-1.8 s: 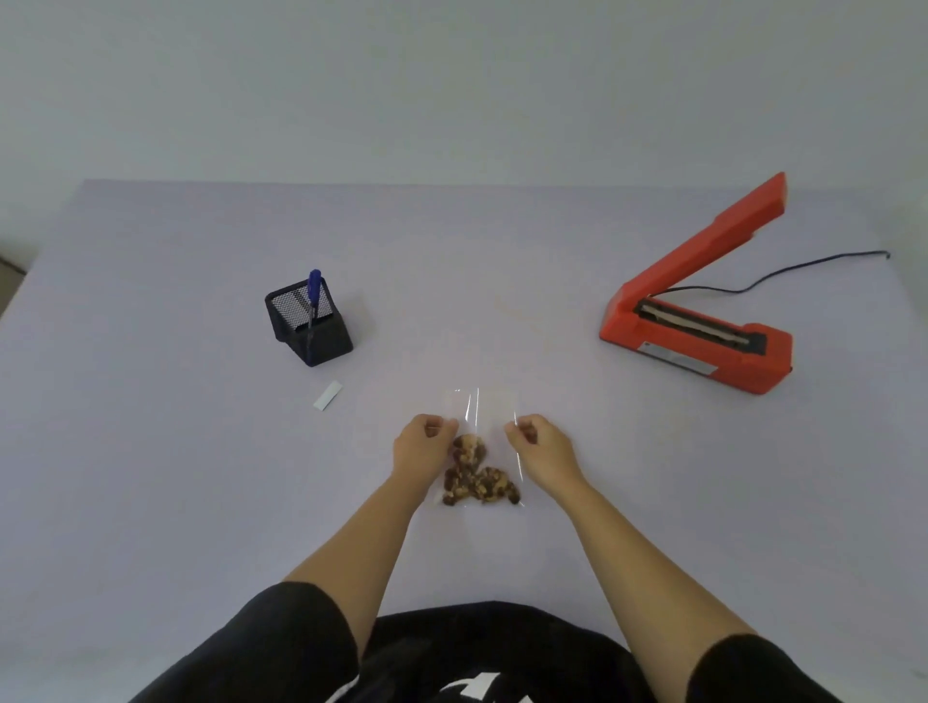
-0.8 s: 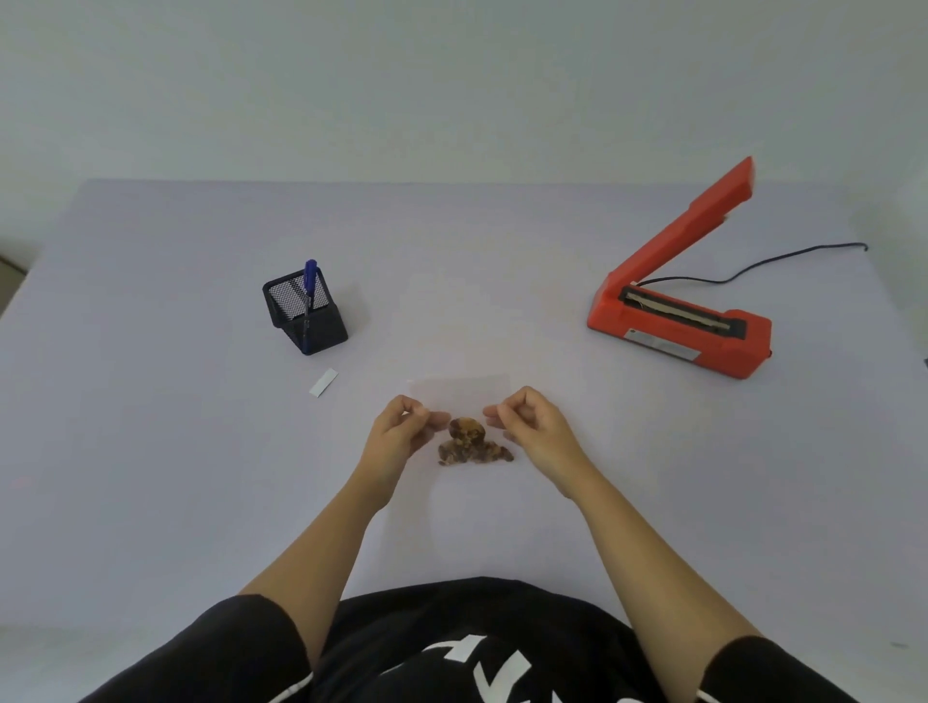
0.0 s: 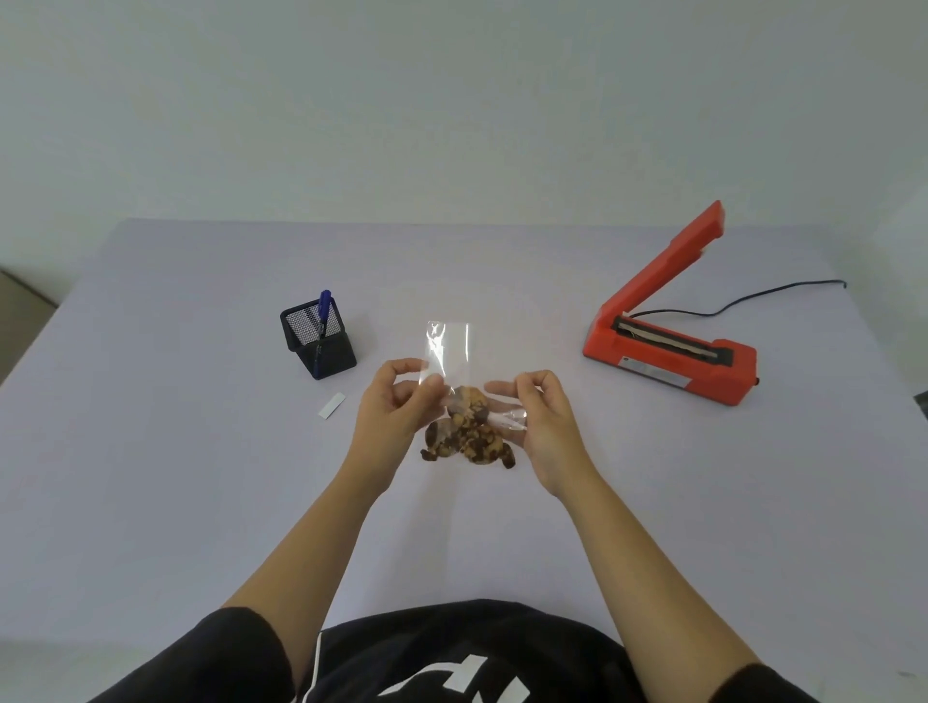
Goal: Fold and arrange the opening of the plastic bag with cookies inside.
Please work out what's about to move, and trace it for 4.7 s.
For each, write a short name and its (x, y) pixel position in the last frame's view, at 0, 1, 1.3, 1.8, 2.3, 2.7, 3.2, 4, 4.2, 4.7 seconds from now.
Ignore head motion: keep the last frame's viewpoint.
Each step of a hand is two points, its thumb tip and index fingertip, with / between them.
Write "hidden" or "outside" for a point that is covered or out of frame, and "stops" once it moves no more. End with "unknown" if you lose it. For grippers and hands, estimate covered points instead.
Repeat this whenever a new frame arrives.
clear plastic bag of cookies: (468, 409) (476, 393) (473, 390) (473, 394) (466, 392) (463, 414) (469, 488) stops
left hand: (433, 378)/(433, 372) (429, 373)/(412, 357) (439, 387)/(448, 371) (435, 400)/(447, 393) (447, 387)/(453, 379) (447, 412)/(449, 403) (457, 481)/(460, 476) (451, 473)/(448, 472) (458, 461)/(445, 476) (458, 463)/(440, 477)
right hand: (522, 374)/(513, 389) (494, 381)/(521, 347) (495, 380)/(491, 364) (485, 396)/(481, 378) (470, 384)/(480, 370) (464, 406)/(479, 398) (465, 472)/(477, 469) (479, 471)/(488, 464) (473, 462)/(489, 464) (475, 464)/(489, 468)

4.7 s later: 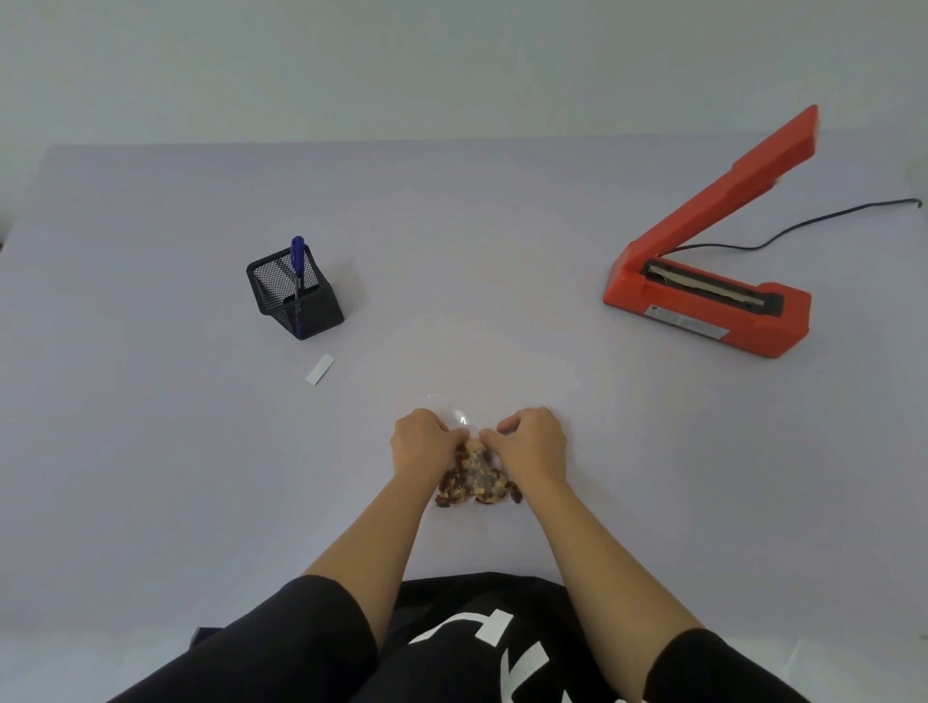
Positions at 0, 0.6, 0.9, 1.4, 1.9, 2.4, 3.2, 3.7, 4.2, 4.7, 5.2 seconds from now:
left hand: (464, 428)/(445, 447) (454, 428)/(455, 430) (451, 430)/(460, 431) (449, 429)/(459, 430) (434, 428)/(443, 433) (449, 428)/(458, 426) (448, 430)/(458, 424) (449, 432)/(458, 425) (455, 429)/(447, 396) (456, 434)/(418, 398) (451, 429)/(448, 431)
right hand: (482, 430)/(498, 432) (493, 430)/(490, 429) (492, 431)/(486, 426) (494, 433)/(483, 430) (489, 434)/(488, 436) (485, 430)/(476, 426) (493, 427)/(484, 423) (487, 423)/(478, 411) (491, 424)/(495, 405) (491, 428)/(516, 394) (488, 430)/(492, 431)

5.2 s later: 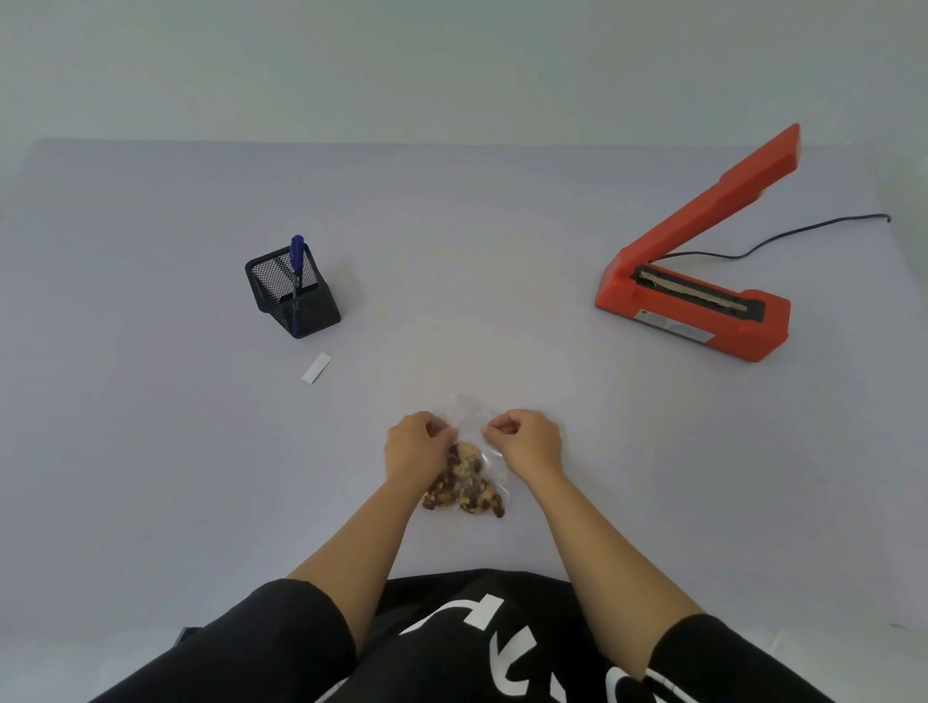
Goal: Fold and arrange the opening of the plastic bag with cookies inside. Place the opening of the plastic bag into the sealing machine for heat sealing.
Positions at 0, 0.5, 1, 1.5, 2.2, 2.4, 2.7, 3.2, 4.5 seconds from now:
clear plastic bag of cookies: (468, 462) (443, 457) (530, 447) (699, 379) (701, 339) stops
red heat sealing machine: (693, 299) (693, 299) (693, 299) (693, 299) (693, 299) (693, 299) (693, 299) (693, 299) (763, 269)
left hand: (449, 428)/(446, 430) (427, 433)/(432, 434) (524, 399)/(533, 419) (672, 340)/(682, 355) (674, 304)/(669, 326) (668, 299)/(664, 325) (668, 295)/(672, 320) (664, 292)/(673, 313) (667, 290)/(675, 312)
right hand: (485, 430)/(489, 430) (473, 443)/(473, 439) (591, 430)/(589, 434) (750, 364)/(737, 367) (750, 315)/(771, 327) (745, 316)/(776, 333) (745, 318)/(771, 333) (742, 323)/(767, 336) (809, 175)/(774, 161)

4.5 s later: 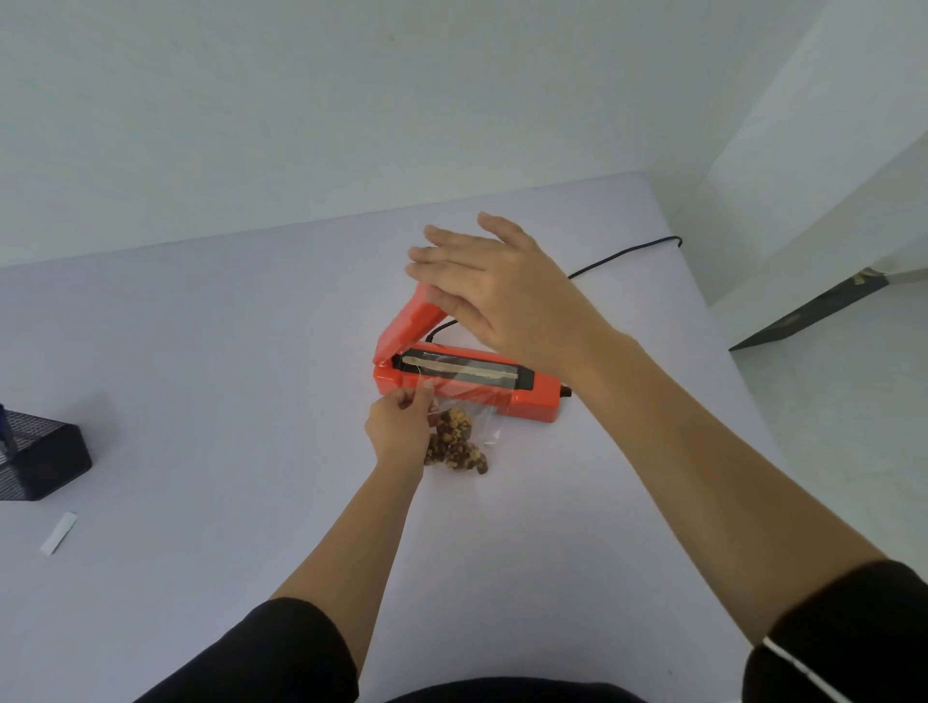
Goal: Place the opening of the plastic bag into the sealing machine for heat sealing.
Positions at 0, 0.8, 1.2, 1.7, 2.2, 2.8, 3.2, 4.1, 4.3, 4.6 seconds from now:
left hand: (423, 377)/(435, 399) (419, 379)/(428, 404) (445, 402)/(426, 409) (451, 420)/(427, 417) (450, 415)/(435, 423) stops
right hand: (430, 286)/(413, 265) (519, 364)/(526, 324) (516, 365)/(526, 322) (513, 366)/(519, 322) stops

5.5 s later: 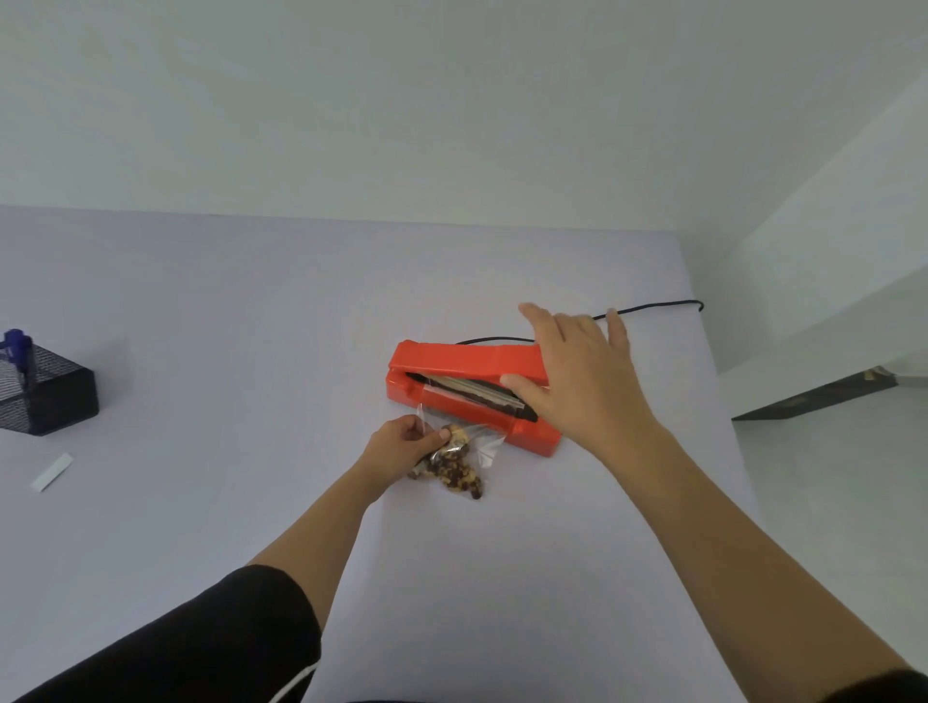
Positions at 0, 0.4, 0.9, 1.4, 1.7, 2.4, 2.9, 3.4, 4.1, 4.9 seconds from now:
clear plastic bag of cookies: (457, 448) (457, 445) (455, 446) (453, 442) (459, 442) (456, 441) (459, 439) (480, 447) (432, 431) (477, 422)
left hand: (450, 431)/(432, 442) (450, 428)/(432, 441) (446, 421)/(435, 437) (425, 393)/(421, 400) (422, 393)/(427, 396) (427, 391)/(422, 392) (430, 393)/(430, 361) (472, 446)/(460, 430) (475, 475)/(480, 443) (478, 414)/(479, 427)
right hand: (499, 369)/(524, 296) (374, 266)/(384, 208) (552, 422)/(555, 359) (518, 441)/(553, 375) stops

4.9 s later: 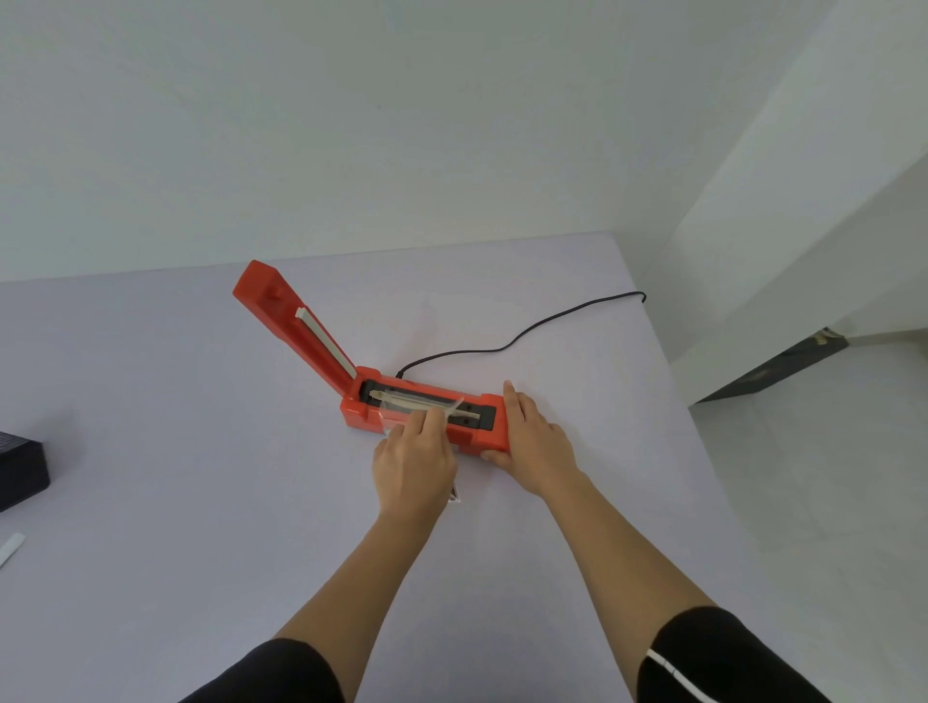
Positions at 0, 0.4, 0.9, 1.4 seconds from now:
clear plastic bag of cookies: (432, 439) (423, 439) (401, 438) (350, 456)
left hand: (432, 430)/(435, 444) (432, 429)/(429, 443) (396, 422)/(396, 434) (322, 423)/(327, 430)

